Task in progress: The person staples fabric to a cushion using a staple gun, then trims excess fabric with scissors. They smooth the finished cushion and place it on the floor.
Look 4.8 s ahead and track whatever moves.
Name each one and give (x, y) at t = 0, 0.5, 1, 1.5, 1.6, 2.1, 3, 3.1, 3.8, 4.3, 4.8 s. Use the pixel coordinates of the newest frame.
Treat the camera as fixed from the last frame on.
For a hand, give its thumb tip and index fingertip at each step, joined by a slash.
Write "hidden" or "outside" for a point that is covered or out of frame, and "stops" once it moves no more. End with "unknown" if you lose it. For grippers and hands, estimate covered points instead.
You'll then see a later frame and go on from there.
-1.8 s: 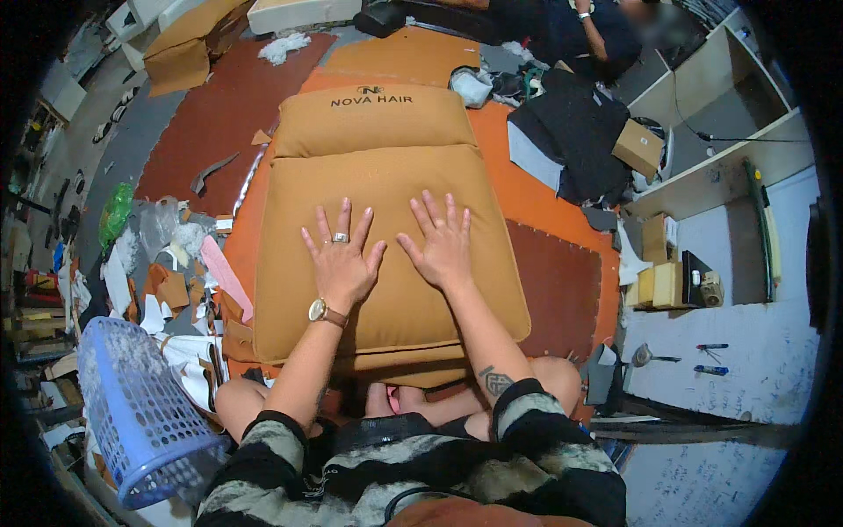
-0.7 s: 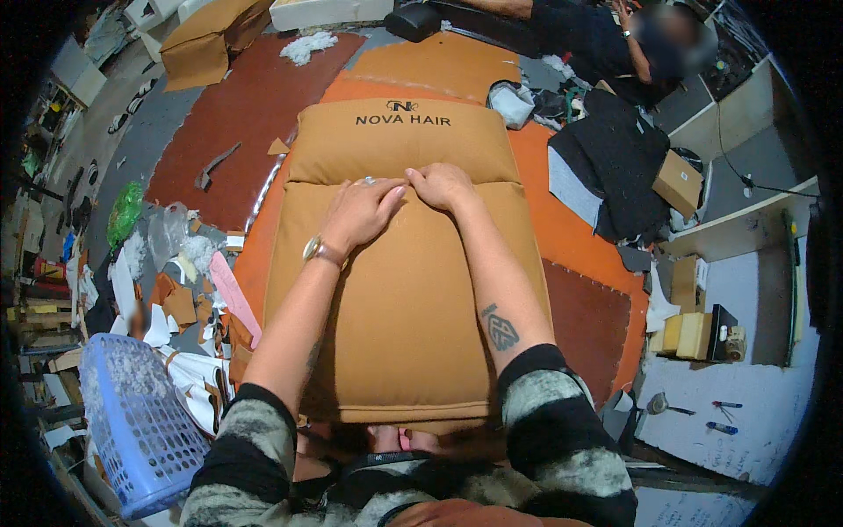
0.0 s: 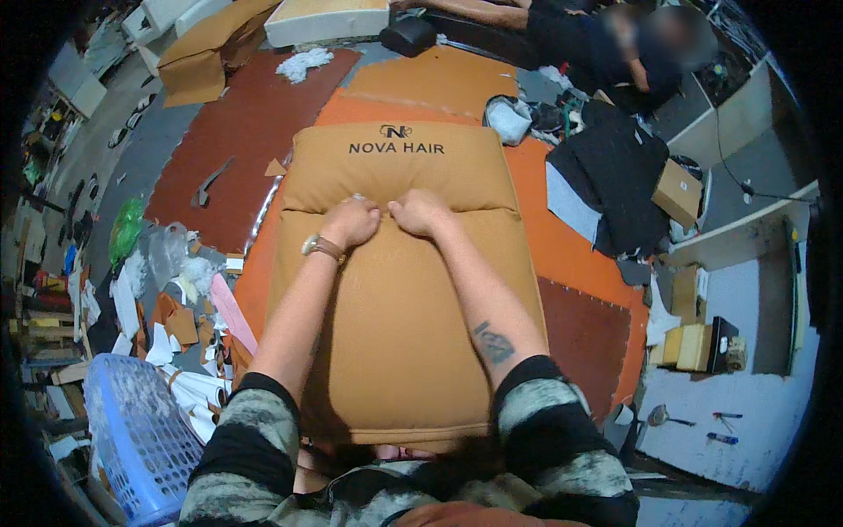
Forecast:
tan NOVA HAIR cushion: (399, 270) (403, 280) (414, 270) (405, 262) (400, 263) (499, 244) (478, 271) (482, 282) (476, 296) stops
left hand: (374, 210)/(368, 213) (290, 221)/(292, 223) (283, 378)/(296, 381) (313, 381)/(319, 377) (331, 391)/(336, 384) (364, 322)/(375, 335) (307, 344)/(321, 336) (305, 350)/(321, 346) (399, 283)/(372, 247) (434, 302)/(417, 265) (389, 371)/(365, 338)
right hand: (393, 208)/(405, 215) (515, 228)/(517, 227) (531, 375)/(520, 380) (553, 359)/(537, 348) (582, 349)/(567, 330) (589, 363)/(576, 360) (614, 350)/(596, 352) (618, 348)/(605, 350) (520, 278)/(550, 242) (467, 291)/(484, 251) (494, 342)/(513, 303)

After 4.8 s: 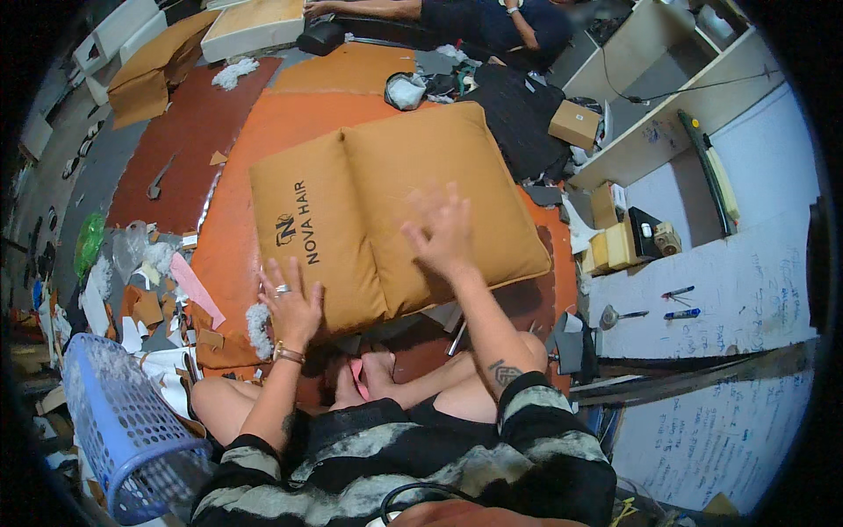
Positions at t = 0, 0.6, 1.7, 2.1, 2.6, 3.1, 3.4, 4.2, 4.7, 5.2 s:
tan NOVA HAIR cushion: (395, 217) (395, 217) (380, 222) (385, 225) (369, 211) (310, 230) (305, 238) (246, 252) (246, 252) (278, 259)
left hand: (326, 287)/(302, 259) (328, 288)/(304, 262) (324, 352)/(325, 357) (331, 344)/(328, 338) (288, 314)/(281, 307) (259, 317)/(269, 313) (279, 353)/(296, 346) (256, 245)/(227, 228) (247, 279)/(218, 265) (213, 327)/(220, 328)
right hand: (404, 234)/(411, 200) (375, 274)/(379, 248) (534, 266)/(520, 254) (537, 263)/(522, 255) (517, 260)/(503, 254) (373, 366)/(367, 364) (337, 384)/(334, 395) (260, 138)/(276, 86) (314, 227)/(323, 194) (391, 323)/(402, 314)

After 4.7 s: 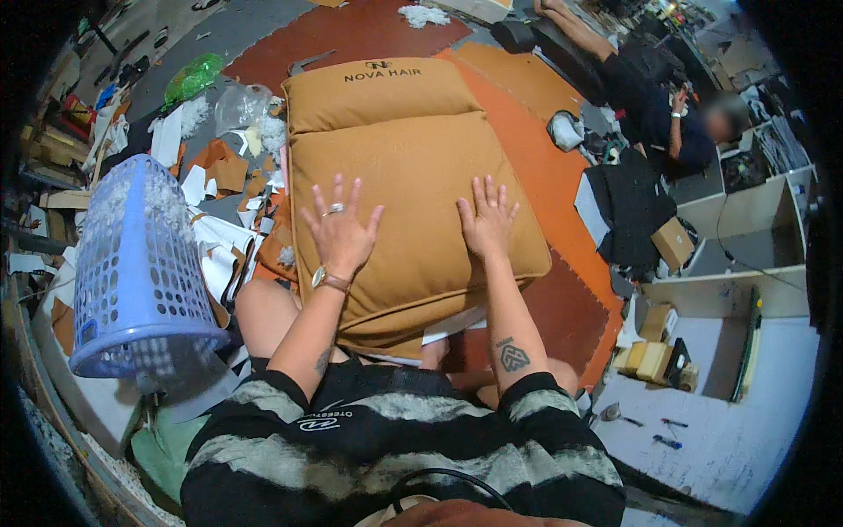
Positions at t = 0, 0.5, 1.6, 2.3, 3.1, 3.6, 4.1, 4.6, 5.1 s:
tan NOVA HAIR cushion: (402, 195) (408, 208) (409, 216) (409, 221) (416, 212) (409, 196) (413, 191) (406, 198) (408, 191)
left hand: (376, 210)/(352, 180) (300, 231)/(299, 234) (295, 228)/(295, 234) (290, 231)/(291, 238) (300, 227)/(302, 231) (303, 230)/(306, 241) (309, 231)/(313, 243) (297, 236)/(294, 234) (406, 363)/(404, 355)
right hand: (460, 203)/(480, 180) (457, 317)/(466, 313) (442, 277)/(437, 284) (433, 288)/(430, 299) (438, 287)/(437, 298) (437, 288)/(441, 298) (402, 318)/(411, 308) (434, 298)/(425, 295) (436, 287)/(427, 282)

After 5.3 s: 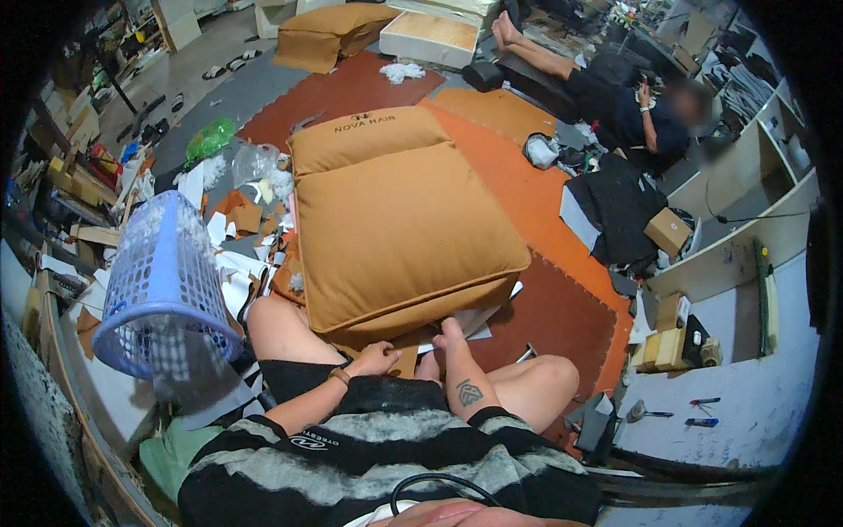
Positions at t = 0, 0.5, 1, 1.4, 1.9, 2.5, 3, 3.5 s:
tan NOVA HAIR cushion: (400, 224) (390, 225) (400, 229) (418, 224) (405, 237) (394, 219) (384, 156) (370, 58)
left hand: (401, 353)/(392, 348) (401, 358)/(392, 356) (394, 344)/(379, 321) (377, 268)/(371, 255) (374, 344)/(368, 351) (357, 346)/(356, 344) (253, 222)/(269, 232) (218, 18)/(222, 38)
right hand: (437, 310)/(430, 307) (445, 308)/(436, 308) (469, 213)/(461, 210) (497, 300)/(492, 301) (507, 280)/(497, 278) (510, 274)/(500, 276) (542, 178)/(534, 180) (505, 9)/(503, 22)

